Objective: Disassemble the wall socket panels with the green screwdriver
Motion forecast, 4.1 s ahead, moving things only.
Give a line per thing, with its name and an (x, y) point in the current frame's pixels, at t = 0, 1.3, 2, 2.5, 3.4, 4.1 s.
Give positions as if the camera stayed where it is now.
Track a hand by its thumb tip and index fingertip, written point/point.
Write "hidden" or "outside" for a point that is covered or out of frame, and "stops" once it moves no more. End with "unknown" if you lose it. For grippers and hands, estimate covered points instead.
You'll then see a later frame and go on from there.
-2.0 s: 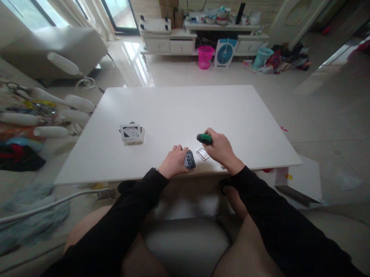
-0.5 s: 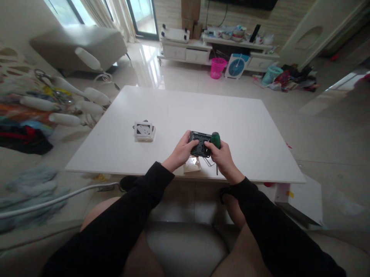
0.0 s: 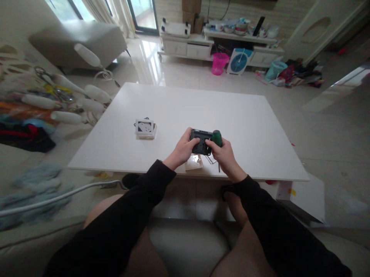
green-handled screwdriver: (217, 142) (220, 143) (224, 138) (221, 138) (220, 140) (218, 138)
left hand: (198, 139)/(195, 138) (192, 128)/(197, 137) (200, 134)/(199, 143) (197, 134)/(197, 143) (195, 132)/(194, 142) (191, 129)/(191, 139)
right hand: (204, 140)/(208, 144) (205, 143)/(204, 140) (209, 136)/(211, 140) (208, 135)/(213, 140) (208, 133)/(212, 139) (203, 137)/(206, 138)

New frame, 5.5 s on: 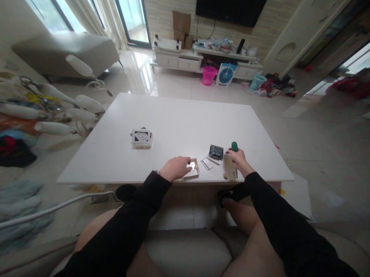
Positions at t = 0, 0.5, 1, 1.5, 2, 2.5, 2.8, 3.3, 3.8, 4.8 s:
green-handled screwdriver: (235, 150) (222, 147) (221, 155) (218, 155) (218, 154) (220, 151) (213, 153) (197, 164) (199, 161) (218, 153)
black socket module: (216, 152) (215, 154) (214, 153) (213, 153) (212, 153) (214, 151) (206, 153) (193, 162) stops
left hand: (190, 167)/(189, 166) (186, 180)/(187, 163) (185, 175)/(188, 162) (183, 178)/(185, 160) (189, 182)/(183, 157) (179, 171)/(182, 167) (181, 174)/(184, 171) (184, 175)/(185, 171) stops
right hand: (226, 150)/(228, 150) (218, 150)/(220, 147) (215, 160)/(218, 150) (213, 159)/(215, 151) (214, 159)/(216, 150) (216, 155)/(217, 147) (211, 159)/(207, 149) (201, 162)/(191, 160) (200, 163)/(192, 156) (220, 157)/(217, 154)

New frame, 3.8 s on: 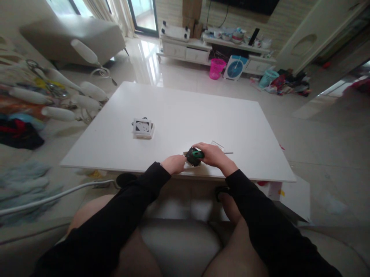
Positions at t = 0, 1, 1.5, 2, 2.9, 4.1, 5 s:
green-handled screwdriver: (199, 155) (219, 149) (218, 147) (218, 148) (217, 148) (193, 163) (210, 152)
left hand: (183, 167)/(185, 165) (183, 165)/(184, 165) (186, 166)/(185, 166) (185, 167)/(185, 166) (186, 167)/(186, 167) (180, 158)/(176, 159) (181, 159)/(177, 160)
right hand: (200, 156)/(192, 150) (221, 152)/(218, 150) (219, 150)/(217, 148) (220, 152)/(217, 150) (216, 151)/(216, 151) (193, 166)/(193, 165) (208, 156)/(209, 154)

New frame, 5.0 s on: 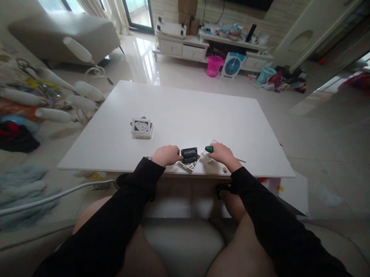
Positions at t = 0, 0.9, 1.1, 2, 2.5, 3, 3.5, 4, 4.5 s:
green-handled screwdriver: (210, 150) (207, 148) (203, 151) (223, 138) (202, 152) (202, 151) (196, 158) (229, 136) (221, 148)
small silver-edged switch plate: (204, 157) (199, 148) (194, 150) (189, 156) (191, 155) (191, 154) hidden hidden hidden
left hand: (182, 158)/(178, 159) (186, 152)/(185, 156) (191, 154)/(190, 157) (184, 158)/(187, 158) (183, 157)/(185, 157) (185, 158)/(186, 158) (185, 157)/(186, 158) (182, 156)/(185, 156) (191, 160)/(194, 160)
right hand: (208, 154)/(209, 152) (201, 154)/(204, 152) (197, 156)/(199, 154) (212, 136)/(218, 126) (196, 154)/(199, 155) (196, 155)/(197, 155) (196, 161)/(193, 163) (222, 140)/(221, 137) (222, 152)/(219, 147)

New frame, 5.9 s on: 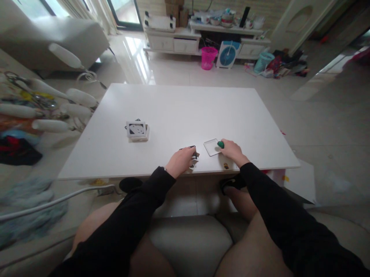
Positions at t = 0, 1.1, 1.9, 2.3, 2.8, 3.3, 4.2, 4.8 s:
green-handled screwdriver: (221, 145) (223, 145) (210, 151) (201, 156) (209, 147) (212, 142) (213, 140) (207, 144)
black socket module: (190, 152) (192, 152) (188, 153) (188, 153) (188, 153) (190, 152) (178, 146) (131, 145)
beige socket back box: (193, 162) (193, 162) (193, 162) (193, 162) (193, 162) (192, 161) (180, 153) (135, 150)
white square socket frame: (212, 147) (214, 150) (191, 156) (189, 157) (189, 157) (190, 154) (178, 147) (133, 144)
left hand: (191, 158)/(194, 157) (191, 153)/(190, 150) (180, 144)/(179, 144) (181, 144)/(180, 144) (179, 145)/(179, 144) (195, 170)/(181, 148) (182, 160)/(167, 138) (144, 155)/(117, 138)
right hand: (222, 149)/(221, 146) (222, 149)/(223, 148) (205, 153)/(206, 154) (200, 158)/(198, 155) (202, 150)/(204, 152) (208, 146)/(207, 143) (210, 143)/(208, 138) (205, 146)/(201, 143)

